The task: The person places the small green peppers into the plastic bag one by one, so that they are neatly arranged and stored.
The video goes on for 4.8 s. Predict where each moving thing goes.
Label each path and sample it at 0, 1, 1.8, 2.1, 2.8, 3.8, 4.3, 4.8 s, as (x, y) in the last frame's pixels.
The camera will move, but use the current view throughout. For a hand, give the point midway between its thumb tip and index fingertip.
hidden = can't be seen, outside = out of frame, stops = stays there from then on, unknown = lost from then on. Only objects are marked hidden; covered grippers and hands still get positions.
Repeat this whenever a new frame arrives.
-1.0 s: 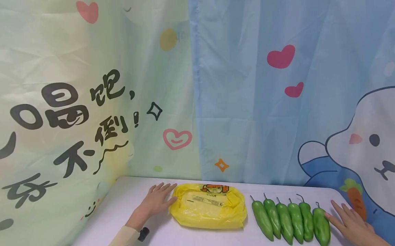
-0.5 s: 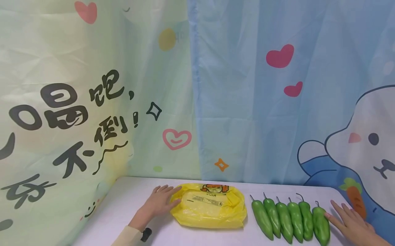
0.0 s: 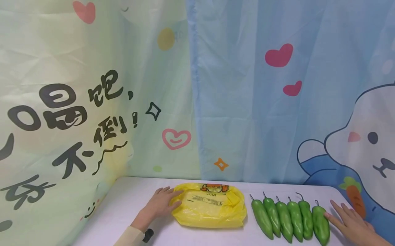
right hand: (329, 209) (320, 210) (315, 216) (314, 216) (312, 218) (314, 219) (315, 218) (316, 214)

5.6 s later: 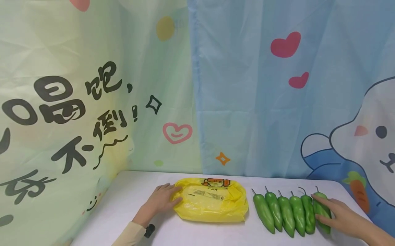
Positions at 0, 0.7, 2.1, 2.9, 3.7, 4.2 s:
green pepper with short stem: (322, 213) (317, 210) (307, 207) (300, 206) (291, 204) (284, 202)
right hand: (314, 204) (309, 202) (299, 199) (293, 198) (285, 198) (278, 196)

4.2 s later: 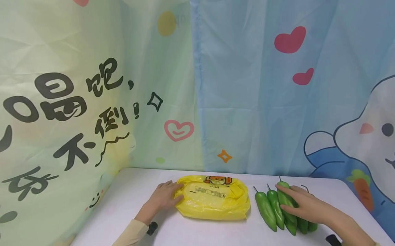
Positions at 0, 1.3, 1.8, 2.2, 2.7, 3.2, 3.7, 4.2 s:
green pepper with short stem: (286, 201) (265, 197) (257, 195) (250, 191) (240, 190) (230, 189) (223, 190) (218, 190)
right hand: (280, 195) (260, 192) (252, 191) (246, 186) (236, 184) (227, 182) (220, 183) (215, 183)

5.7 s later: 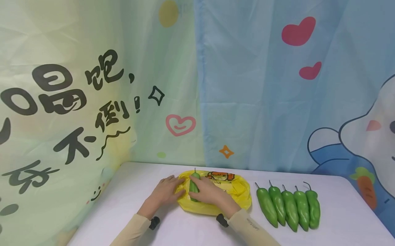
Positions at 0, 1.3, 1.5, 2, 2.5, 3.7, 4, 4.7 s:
right hand: (194, 183) (191, 185) (191, 185) (191, 184) (191, 184) (197, 183) (199, 184) (207, 183)

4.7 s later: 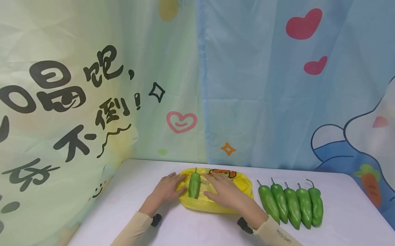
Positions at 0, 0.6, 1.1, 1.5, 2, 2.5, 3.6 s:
right hand: (209, 181) (217, 183) (226, 183) (235, 185) (245, 190) (259, 194) (298, 197)

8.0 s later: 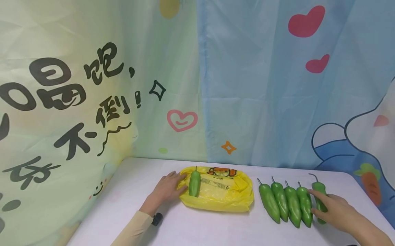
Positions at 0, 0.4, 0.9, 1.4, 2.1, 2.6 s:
green pepper with curved stem: (321, 202) (317, 201) (311, 200) (304, 199) (290, 200) (281, 200)
right hand: (310, 200) (306, 198) (301, 198) (294, 198) (280, 199) (273, 199)

